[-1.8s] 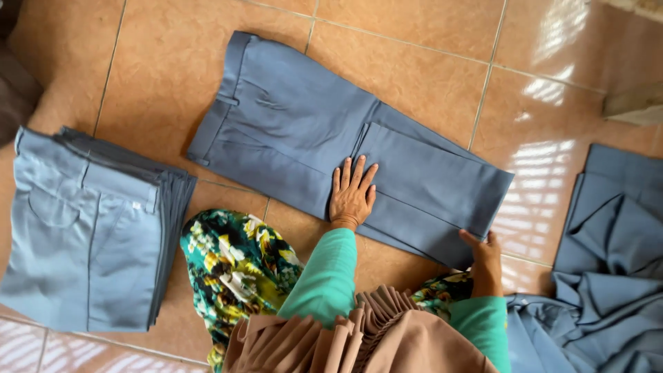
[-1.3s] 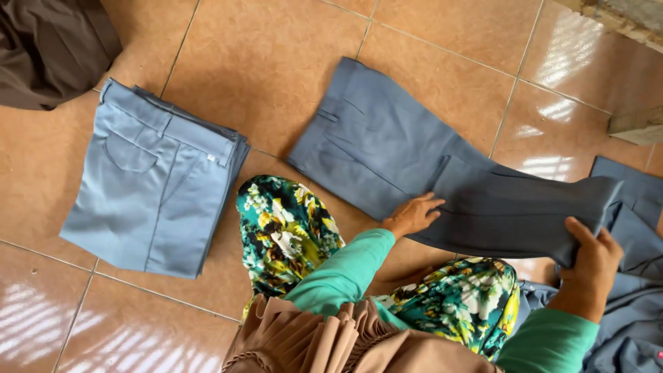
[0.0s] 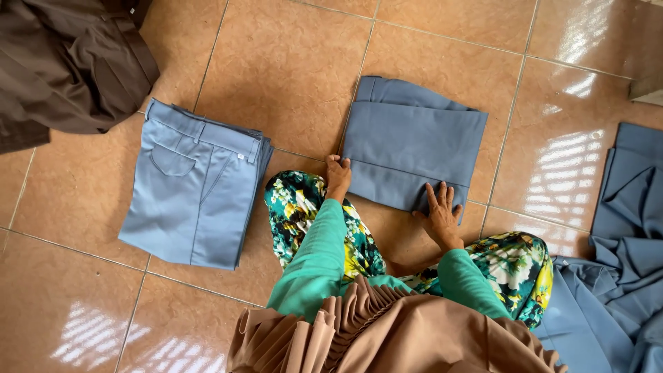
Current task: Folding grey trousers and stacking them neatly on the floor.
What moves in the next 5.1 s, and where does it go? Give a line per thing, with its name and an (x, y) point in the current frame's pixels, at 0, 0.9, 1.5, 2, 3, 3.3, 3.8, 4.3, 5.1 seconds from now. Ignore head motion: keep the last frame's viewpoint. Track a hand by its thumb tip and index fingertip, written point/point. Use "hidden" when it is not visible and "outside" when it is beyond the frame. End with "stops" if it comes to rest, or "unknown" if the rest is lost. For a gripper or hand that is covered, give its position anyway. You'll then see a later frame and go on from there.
grey trousers: (412, 143) (414, 151) (406, 156) (415, 153) (414, 155) (208, 119) (195, 183) (178, 179) (179, 179)
left hand: (347, 159)/(335, 157) (406, 180)/(401, 181) (372, 194)/(362, 194) (378, 194)/(366, 192) (352, 167)/(353, 153) (197, 211)/(185, 191) (200, 248)/(177, 252) (180, 244)/(139, 246) (245, 151)/(230, 133)
right hand: (414, 214)/(429, 184) (413, 198)/(401, 199) (461, 195)/(476, 196) (473, 174)/(478, 180) (496, 133)/(495, 124) (337, 79)/(339, 62) (257, 147)/(271, 134) (253, 132)/(262, 111) (255, 149)/(243, 124)

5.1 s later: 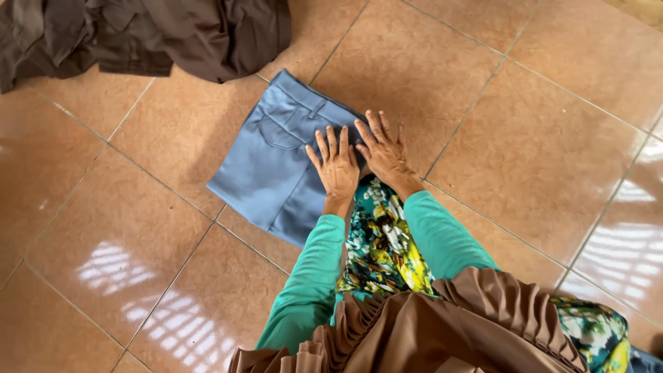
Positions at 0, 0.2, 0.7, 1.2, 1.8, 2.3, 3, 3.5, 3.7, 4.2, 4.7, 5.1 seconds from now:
left hand: (352, 147)/(346, 126) (387, 138)/(386, 117) (447, 165)/(451, 144) (582, 238)/(603, 225) outside outside outside outside (661, 316)/(641, 302) (642, 323)/(651, 292) outside outside
right hand: (361, 147)/(359, 121) (394, 139)/(400, 114) (455, 177)/(467, 155) (592, 247)/(623, 240) outside outside outside outside outside outside outside outside

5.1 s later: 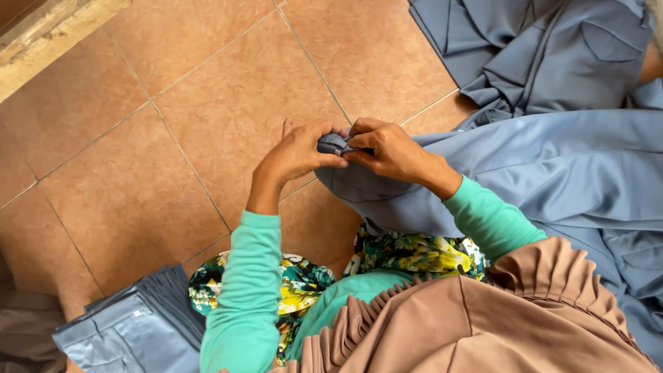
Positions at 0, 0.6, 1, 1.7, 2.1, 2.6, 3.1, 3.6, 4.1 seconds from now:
grey trousers: (508, 171) (447, 158) (366, 78) (268, 174) (252, 186) (253, 184) (223, 201) (246, 176) (251, 181)
left hand: (346, 166)/(344, 137) (276, 125)/(270, 117) (223, 146)/(232, 133) (195, 272)/(191, 265) (260, 214)/(285, 221) (242, 210)/(249, 211) (161, 227)/(170, 214) (191, 237)/(203, 236) (277, 220)/(274, 205)
right hand: (349, 162)/(351, 152) (482, 127)/(492, 116) (430, 89)/(426, 89) (293, 224)/(285, 206) (312, 192)/(302, 195) (345, 181)/(313, 154) (361, 131)/(354, 131) (402, 138)/(392, 134) (387, 137)/(380, 116)

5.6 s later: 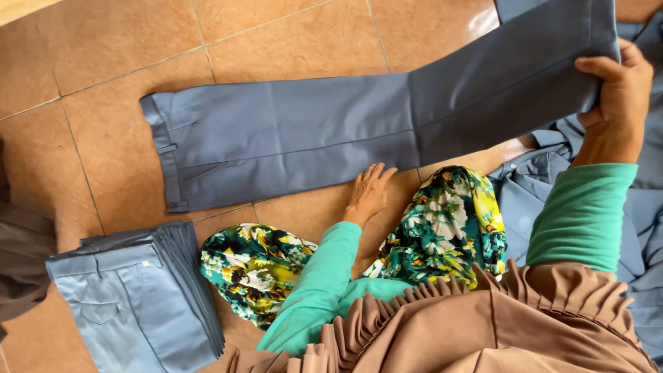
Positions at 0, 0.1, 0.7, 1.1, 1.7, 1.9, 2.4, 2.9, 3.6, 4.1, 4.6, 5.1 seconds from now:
grey trousers: (363, 130) (360, 127) (294, 145) (301, 140) (324, 145) (332, 150) (331, 166) (333, 149) (344, 168) (306, 213) (113, 332) (143, 359)
left hand: (380, 188)/(392, 167) (388, 186)/(399, 167) (310, 170)/(301, 164) (315, 183)/(311, 169) (285, 191)/(286, 183) (289, 192)/(288, 194) (314, 192)/(315, 191) (345, 152)/(349, 143) (344, 213)/(334, 215) (275, 237)/(271, 225) outside (193, 365)/outside
right hand: (584, 65)/(595, 44) (572, 57)/(589, 28) (405, 142)/(410, 122) (420, 141)/(426, 127) (323, 167)/(317, 131) (326, 198)/(323, 171) (394, 209)/(377, 172) (371, 206)/(377, 196) (389, 189)/(391, 194) (376, 143)/(378, 146) (172, 233)/(184, 214) (195, 262)/(197, 239)

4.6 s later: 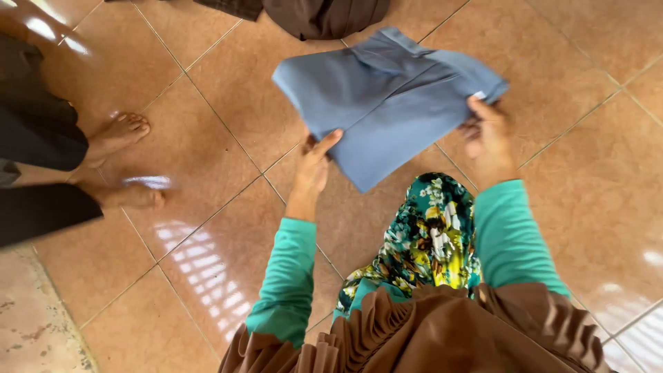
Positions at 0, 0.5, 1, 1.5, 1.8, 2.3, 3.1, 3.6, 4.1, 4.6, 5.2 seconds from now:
grey trousers: (385, 104) (443, 174) stops
grey trousers: outside outside outside outside outside outside outside outside outside (584, 366) (565, 313)
left hand: (346, 131)/(325, 115) (313, 170)/(289, 160) (383, 141)/(366, 121) (493, 178)/(487, 151) (555, 226)/(557, 197) (603, 372)/(623, 355) outside outside outside (571, 361)/(567, 358) (554, 285)/(546, 304)
right hand: (473, 100)/(484, 99) (417, 128)/(433, 117) (399, 143)/(413, 123) (494, 192)/(520, 179) (567, 246)/(597, 243) outside outside outside outside outside outside/(626, 354)

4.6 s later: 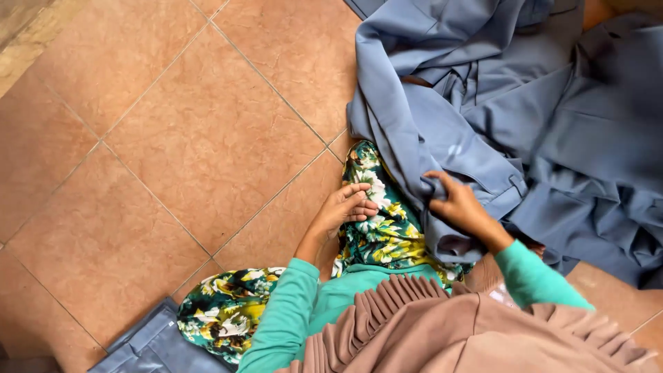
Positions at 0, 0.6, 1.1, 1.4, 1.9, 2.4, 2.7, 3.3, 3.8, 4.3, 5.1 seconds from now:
grey trousers: (414, 114) (341, 152) (337, 144) (317, 147) (324, 147) (325, 138) (310, 154) (252, 205) (231, 222) (215, 238) (207, 235)
left hand: (362, 194)/(367, 186) (296, 203)/(325, 195) (285, 212)/(301, 202) (333, 248)/(303, 227) (283, 231)/(294, 228) (286, 244)/(276, 248) (216, 273)/(208, 277) (153, 333)/(154, 339) (219, 256)/(241, 253) (163, 319)/(178, 303) (232, 257)/(220, 271)
right hand: (432, 209)/(425, 176) (361, 178)/(336, 169) (343, 172)/(328, 169) (311, 143)/(308, 132) (312, 215)/(306, 211) (307, 240)/(288, 234) (307, 211)/(294, 207) (278, 240)/(276, 237) (275, 244)/(272, 244) (306, 219)/(295, 217) (309, 181)/(315, 172)

